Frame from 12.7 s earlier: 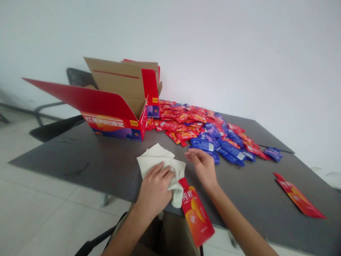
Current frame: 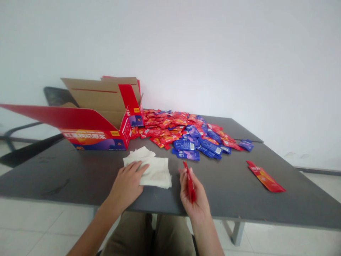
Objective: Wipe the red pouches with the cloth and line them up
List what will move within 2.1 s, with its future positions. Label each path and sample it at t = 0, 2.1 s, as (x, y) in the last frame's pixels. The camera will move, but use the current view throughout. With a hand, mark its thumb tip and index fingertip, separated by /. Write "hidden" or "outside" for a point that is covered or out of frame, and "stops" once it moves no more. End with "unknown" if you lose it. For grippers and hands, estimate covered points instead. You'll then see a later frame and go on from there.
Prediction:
white cloth: (150, 169) (181, 200)
left hand: (136, 181)/(149, 165) (162, 211)/(179, 198)

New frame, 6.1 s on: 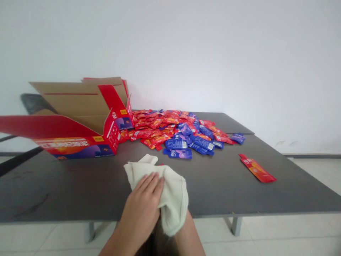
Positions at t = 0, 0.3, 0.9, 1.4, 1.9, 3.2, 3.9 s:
white cloth: (164, 191) (158, 180) (142, 189) (142, 189) (143, 191) (141, 188) (139, 190)
red pouch: hidden (150, 207) (235, 167) (236, 168) stops
red pouch: hidden hidden hidden hidden hidden (160, 137) (173, 175)
left hand: (149, 198)/(164, 178) (144, 188)/(158, 171) (127, 193)/(144, 171) (127, 195)/(144, 174) (125, 199)/(143, 177) (124, 206)/(141, 181) (122, 203)/(139, 181)

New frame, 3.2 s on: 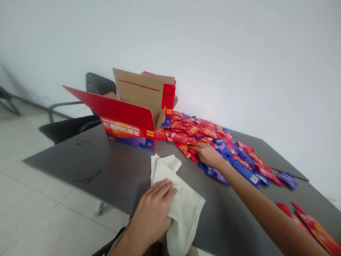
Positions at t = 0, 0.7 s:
red pouch: (196, 148) (214, 199)
right hand: (200, 152)/(191, 148) (227, 203)/(209, 197)

